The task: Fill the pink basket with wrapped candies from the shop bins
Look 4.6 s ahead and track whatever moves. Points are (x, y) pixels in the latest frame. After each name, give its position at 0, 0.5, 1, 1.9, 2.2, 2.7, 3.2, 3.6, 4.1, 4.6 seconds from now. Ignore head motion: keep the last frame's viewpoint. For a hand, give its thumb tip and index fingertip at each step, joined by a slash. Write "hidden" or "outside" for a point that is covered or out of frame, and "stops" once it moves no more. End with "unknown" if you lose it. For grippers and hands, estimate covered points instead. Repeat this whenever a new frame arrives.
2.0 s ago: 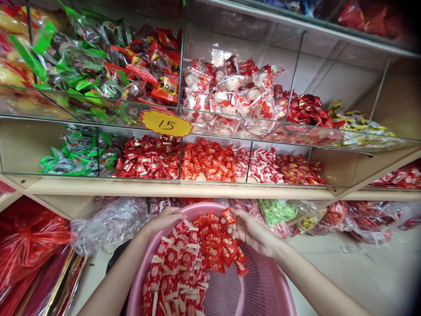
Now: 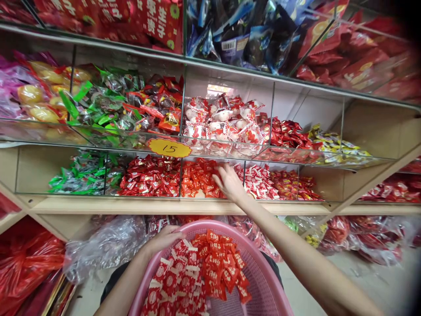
pink plastic basket: (210, 284) (211, 272) (211, 272) (212, 274) (212, 273) (211, 274) (211, 276) (212, 280) (210, 288) (212, 297)
orange-red wrapped candy: hidden hidden hidden hidden hidden hidden hidden hidden (213, 175) (235, 263)
right hand: (215, 176)/(214, 171) (208, 176)/(211, 167) (205, 188)/(205, 179) (211, 185)/(203, 181) (205, 187)/(202, 180) (215, 178)/(212, 175) (222, 186)/(210, 180) (219, 189)/(211, 182) (215, 185)/(216, 179) (235, 276)/(241, 270)

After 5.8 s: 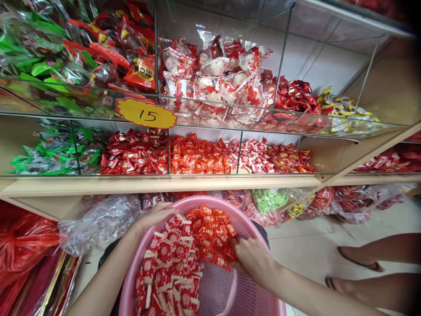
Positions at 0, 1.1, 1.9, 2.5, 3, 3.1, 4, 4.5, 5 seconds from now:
pink plastic basket: (203, 269) (204, 270) (203, 269) (204, 264) (203, 257) (203, 256) (204, 248) stops
orange-red wrapped candy: (230, 252) (220, 253) (217, 256) hidden hidden hidden hidden hidden hidden
right hand: (232, 266)/(238, 255) (230, 256)/(224, 253) (226, 261)/(221, 256) (206, 210)/(213, 203) (204, 172)/(207, 168) (204, 172)/(207, 169) (204, 168)/(193, 167) (205, 165)/(191, 166) (202, 171)/(193, 170)

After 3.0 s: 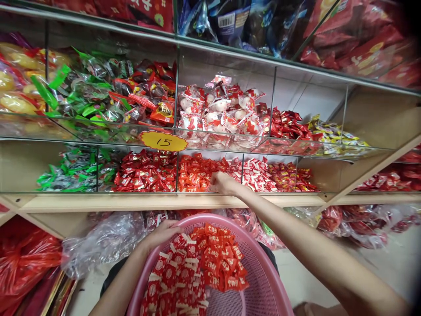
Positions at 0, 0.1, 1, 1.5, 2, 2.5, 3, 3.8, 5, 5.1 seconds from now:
pink plastic basket: (210, 281) (209, 281) (210, 271) (210, 274) (211, 274) (210, 282) (211, 288) (210, 292) stops
orange-red wrapped candy: hidden hidden hidden hidden (202, 181) (211, 181) (231, 258) (226, 261) (236, 251) (236, 251)
right hand: (210, 190)/(212, 186) (210, 190)/(212, 187) (210, 186)/(199, 185) (211, 183)/(198, 184) (208, 189)/(199, 188) (207, 193)/(206, 186) (239, 273)/(234, 265) (233, 264)/(229, 263) (244, 254)/(236, 252) (244, 254)/(238, 254)

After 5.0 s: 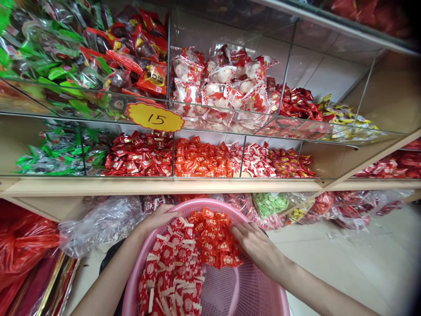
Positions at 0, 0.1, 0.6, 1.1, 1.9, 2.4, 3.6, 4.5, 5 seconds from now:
pink plastic basket: (206, 271) (206, 271) (206, 270) (206, 271) (209, 265) (208, 260) stops
right hand: (240, 236)/(232, 234) (239, 236)/(234, 236) (233, 232)/(231, 234) (237, 232)/(232, 233) (203, 167)/(196, 168) (190, 170)/(186, 165) (198, 165)/(199, 159) (209, 168)/(206, 163) (208, 172)/(205, 164)

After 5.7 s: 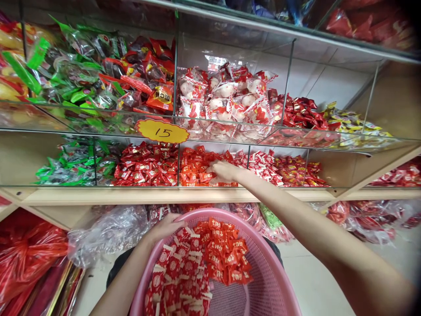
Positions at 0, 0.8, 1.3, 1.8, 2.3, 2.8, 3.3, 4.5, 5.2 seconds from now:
orange-red wrapped candy: (211, 174) (218, 218) (219, 213) (204, 220) (202, 225) hidden hidden hidden hidden
right hand: (210, 184)/(210, 177) (223, 225)/(225, 220) (223, 220)/(221, 213) (206, 226)/(209, 221) (206, 228)/(206, 221) (210, 202)/(211, 198) (235, 170)/(232, 173) (220, 177)/(213, 164) (217, 178)/(210, 176)

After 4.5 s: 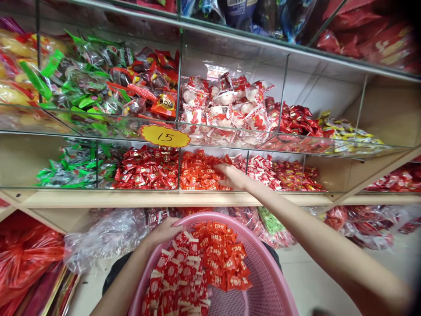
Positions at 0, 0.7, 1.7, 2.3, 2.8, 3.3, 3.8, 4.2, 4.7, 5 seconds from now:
orange-red wrapped candy: hidden hidden hidden hidden hidden (212, 178) (210, 177) (206, 232) (197, 234) (198, 235)
right hand: (220, 181)/(213, 167) (217, 181)/(210, 180) (219, 183)/(215, 179) (214, 174)/(213, 172) (209, 185)/(208, 182) (209, 187)/(209, 179) (210, 182)/(210, 175) (211, 233)/(209, 225) (204, 240)/(201, 241) (204, 241)/(200, 236)

